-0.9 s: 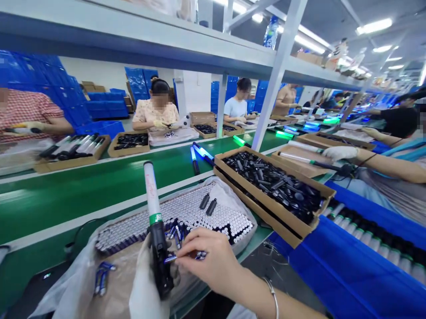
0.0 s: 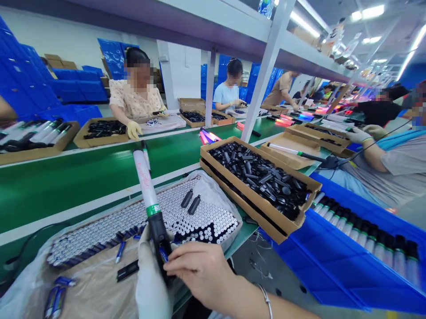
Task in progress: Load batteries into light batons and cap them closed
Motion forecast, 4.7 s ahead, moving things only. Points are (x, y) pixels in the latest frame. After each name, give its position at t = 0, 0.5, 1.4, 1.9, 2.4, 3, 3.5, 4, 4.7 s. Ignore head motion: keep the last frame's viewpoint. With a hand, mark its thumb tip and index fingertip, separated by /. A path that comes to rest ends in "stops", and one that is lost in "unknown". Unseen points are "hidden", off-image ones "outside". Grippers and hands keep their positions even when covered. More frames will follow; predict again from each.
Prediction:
light baton with white tube: (154, 213) (143, 215) (114, 230) (74, 263) (72, 272) (74, 276) (50, 277) (60, 278) (74, 279)
blue battery: hidden hidden hidden hidden (127, 252) (115, 259) (106, 266) outside hidden
left hand: (148, 236)/(151, 221) (160, 259)/(150, 231) (111, 293)/(96, 259) outside/(58, 291) outside/(54, 302) outside/(53, 310) outside/(27, 310) unknown
right hand: (169, 268)/(159, 273) (141, 302)/(159, 271) (186, 251)/(178, 254) (144, 249)/(138, 249) (136, 251)/(126, 253) (133, 274)/(126, 273) (118, 273)/(117, 269) outside (74, 318)/outside

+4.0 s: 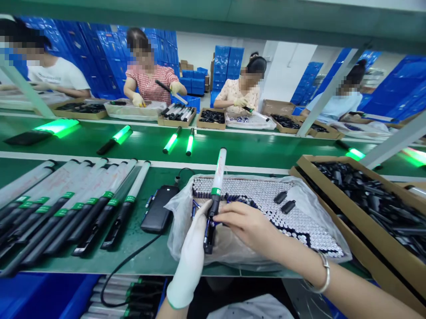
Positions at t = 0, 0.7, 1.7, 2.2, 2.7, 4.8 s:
light baton with white tube: (214, 194) (219, 199) (223, 200) (225, 199) (227, 199) (279, 183)
blue battery: hidden hidden (235, 214) (227, 225) (218, 240) hidden
right hand: (229, 220)/(214, 219) (235, 219)/(223, 218) (242, 216)/(232, 213) (229, 222)/(220, 228) (224, 228)/(216, 232) (383, 174)/(364, 166)

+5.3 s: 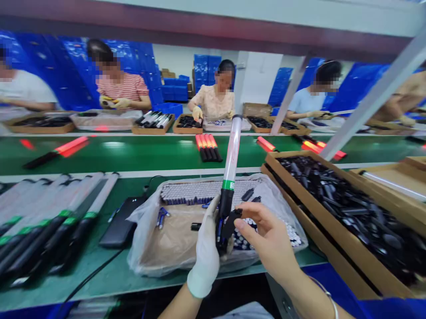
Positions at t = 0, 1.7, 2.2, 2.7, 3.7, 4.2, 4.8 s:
light baton with white tube: (228, 186) (197, 173) (169, 155) (187, 158) stops
light baton with white tube: (91, 216) (91, 216) (91, 216) (82, 227) (148, 209) (175, 200) (177, 198)
blue battery: hidden hidden hidden hidden (182, 227) (179, 235) (174, 238)
left hand: (209, 215)/(216, 199) (196, 192)/(190, 182) (177, 150)/(173, 149) (74, 253)/(77, 237) (140, 228)/(166, 243) (170, 229)/(175, 220) (172, 227)/(175, 218)
right hand: (236, 221)/(235, 211) (225, 227)/(227, 205) unknown

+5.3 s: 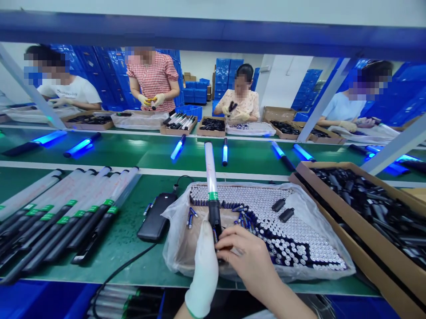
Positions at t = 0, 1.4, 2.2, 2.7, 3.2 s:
light baton with white tube: (213, 198) (214, 194) (219, 197) (224, 199) hidden
blue battery: hidden hidden (232, 216) (231, 218) (214, 230)
left hand: (213, 225)/(212, 216) (215, 219)/(209, 205) (215, 220)/(212, 208) (217, 219)/(216, 211) unknown
right hand: (219, 248)/(217, 250) (222, 220)/(220, 208) (237, 220)/(233, 219) (228, 221)/(228, 214) (216, 232)/(211, 225)

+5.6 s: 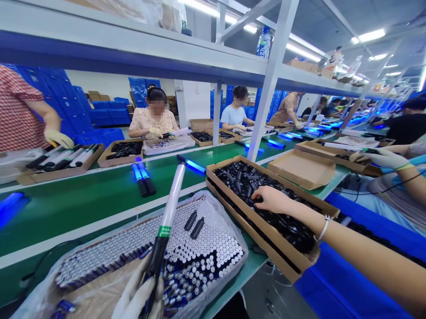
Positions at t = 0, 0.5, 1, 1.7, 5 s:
light baton with white tube: hidden (176, 226) (139, 241) (136, 245) hidden
black battery cover: (257, 200) (230, 226) (155, 296) outside hidden
black battery cover: (121, 318) (121, 318) (121, 318) hidden outside
right hand: (256, 203)/(253, 200) (231, 230)/(223, 222) (162, 286)/(165, 269) outside outside/(121, 318)

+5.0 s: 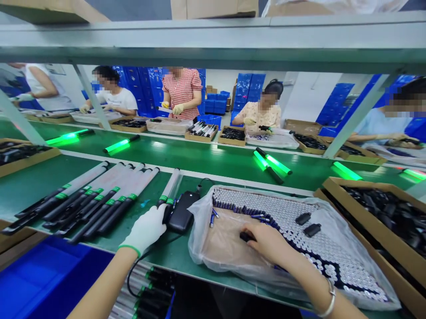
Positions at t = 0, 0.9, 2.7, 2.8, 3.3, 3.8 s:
light baton with clear tube: (164, 199) (211, 199) (229, 200) (228, 201) (229, 203) (234, 202)
light baton with white tube: (170, 201) (161, 197) stops
blue battery: hidden (233, 209) (225, 224) hidden hidden hidden
left hand: (160, 222)/(165, 208) (203, 217)/(216, 239) (219, 211)/(228, 218) (216, 212)/(226, 218) (227, 225)/(227, 212) (232, 233)/(225, 212)
right hand: (252, 241)/(242, 232) (237, 209)/(236, 209) (229, 225)/(224, 221) (229, 227)/(221, 227) (232, 215)/(230, 214) (246, 219)/(237, 212)

